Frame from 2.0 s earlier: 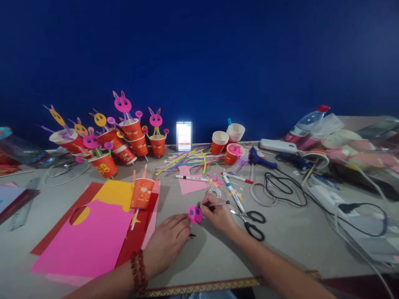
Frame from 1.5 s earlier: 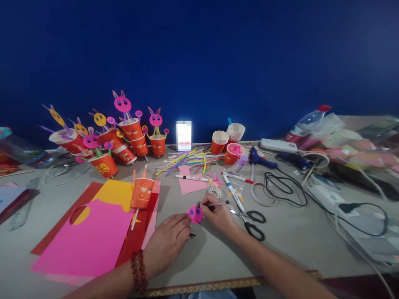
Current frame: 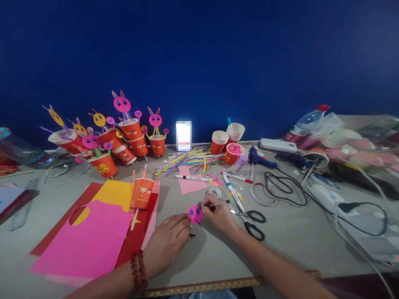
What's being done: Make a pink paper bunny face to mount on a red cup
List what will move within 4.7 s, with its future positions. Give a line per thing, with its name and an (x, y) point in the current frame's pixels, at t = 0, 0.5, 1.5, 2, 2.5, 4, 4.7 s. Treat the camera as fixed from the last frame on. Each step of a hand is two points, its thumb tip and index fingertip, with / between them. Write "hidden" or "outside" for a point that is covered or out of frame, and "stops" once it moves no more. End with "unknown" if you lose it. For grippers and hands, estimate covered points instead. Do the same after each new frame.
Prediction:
black marker with grey barrel: (214, 204) (216, 205) (214, 205) (214, 205) (215, 204) (219, 203) (217, 240)
left hand: (188, 234)/(192, 230) (188, 233)/(192, 230) (188, 233)/(192, 230) (188, 233)/(192, 230) (188, 233)/(192, 230) (187, 231)/(193, 227) (189, 241)/(191, 241)
right hand: (205, 208)/(205, 212) (205, 205)/(205, 209) (204, 205)/(204, 209) (204, 205)/(204, 210) (205, 206)/(205, 211) (207, 205)/(208, 206) (195, 238)/(200, 240)

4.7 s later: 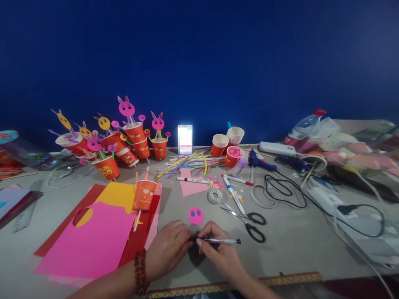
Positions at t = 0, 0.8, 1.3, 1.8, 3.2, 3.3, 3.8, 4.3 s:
black marker with grey barrel: (218, 241) (223, 232) (216, 215) stops
right hand: (197, 238)/(202, 241) (206, 228)/(211, 234) (204, 216)/(205, 219) (203, 216)/(204, 221) (205, 216)/(205, 221) stops

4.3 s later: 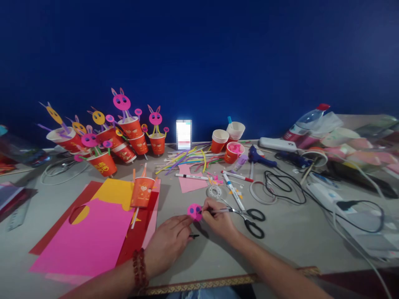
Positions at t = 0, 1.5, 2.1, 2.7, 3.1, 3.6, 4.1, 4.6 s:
black marker with grey barrel: (216, 211) (222, 228) (217, 232) (194, 173) stops
white paint marker: (191, 176) (191, 176) (191, 176) (191, 176) (195, 176) (212, 190) (258, 185) (219, 205)
white marker cap: hidden hidden hidden hidden hidden hidden (182, 222) (191, 234)
left hand: (191, 235)/(193, 232) (189, 232)/(195, 229) (191, 240)/(192, 240) (191, 177)/(191, 177) (183, 177)/(184, 176) (192, 196)/(193, 194) (186, 223)/(181, 236) (189, 236)/(193, 231)
right hand: (205, 211)/(206, 217) (204, 230)/(207, 234) (204, 223)/(201, 240) (213, 205)/(198, 221) (229, 206)/(220, 218) (210, 199)/(207, 202) (235, 192)/(235, 195) (204, 206)/(207, 208)

